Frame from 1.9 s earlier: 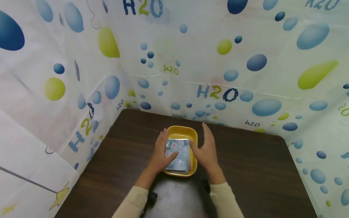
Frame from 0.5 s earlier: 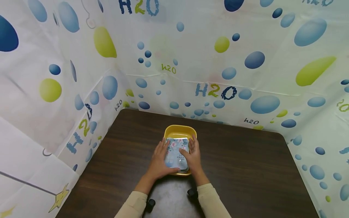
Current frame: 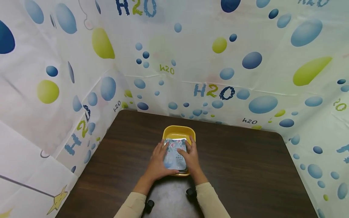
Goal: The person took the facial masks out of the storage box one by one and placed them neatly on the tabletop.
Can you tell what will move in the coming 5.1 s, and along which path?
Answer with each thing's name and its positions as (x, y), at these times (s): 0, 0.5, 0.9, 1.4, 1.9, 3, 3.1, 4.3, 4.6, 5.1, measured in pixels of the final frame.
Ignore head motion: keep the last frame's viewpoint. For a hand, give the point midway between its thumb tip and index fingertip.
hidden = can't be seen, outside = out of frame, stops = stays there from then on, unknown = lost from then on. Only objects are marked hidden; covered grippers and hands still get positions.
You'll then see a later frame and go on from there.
blue floral facial mask packet: (175, 154) (175, 155) (174, 154) (173, 154) (174, 152) (177, 148) (179, 146) (196, 132) (200, 130) (208, 128)
right hand: (180, 142) (178, 143) (177, 147) (174, 148) (174, 146) (179, 144) (181, 142) (200, 128) (205, 126) (212, 125)

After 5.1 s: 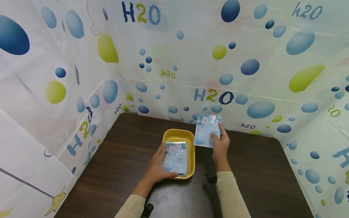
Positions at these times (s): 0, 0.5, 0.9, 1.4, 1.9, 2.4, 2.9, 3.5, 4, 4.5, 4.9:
blue floral facial mask packet: (207, 131) (212, 133) (211, 137) (208, 147) stops
right hand: (212, 128) (216, 131) (215, 135) (212, 145) (211, 148) (212, 148) (212, 147) (212, 146) (218, 144) (223, 140) (224, 135)

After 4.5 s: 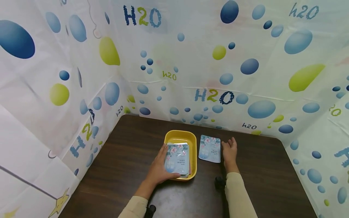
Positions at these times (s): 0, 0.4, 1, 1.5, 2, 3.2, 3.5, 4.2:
right hand: (225, 140) (226, 135) (224, 128) (217, 124) (207, 124) (185, 139) (182, 143) (182, 144)

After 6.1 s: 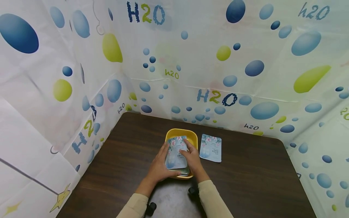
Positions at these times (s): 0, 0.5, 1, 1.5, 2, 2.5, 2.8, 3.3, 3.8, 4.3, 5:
blue floral facial mask packet: (176, 153) (178, 151) (180, 149) (184, 146) (188, 140) (192, 135) (196, 132) (204, 129) (215, 127) (225, 128) (236, 132)
right hand: (177, 144) (179, 143) (181, 142) (185, 138) (191, 133) (196, 128) (199, 126) (209, 123) (219, 121) (231, 123) (241, 127)

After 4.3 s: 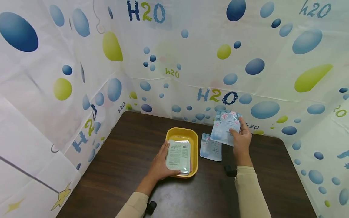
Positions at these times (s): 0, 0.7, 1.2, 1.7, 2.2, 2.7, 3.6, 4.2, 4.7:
blue floral facial mask packet: (226, 127) (236, 131) (238, 138) (235, 149) (234, 152) (234, 150) (234, 152) stops
right hand: (231, 122) (241, 126) (243, 132) (239, 145) (235, 150) (231, 151) (232, 152) (233, 152) (240, 150)

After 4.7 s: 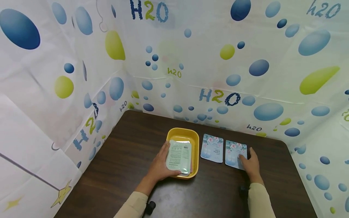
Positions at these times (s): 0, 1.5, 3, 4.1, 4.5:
right hand: (242, 152) (244, 139) (221, 130) (195, 134) (187, 139)

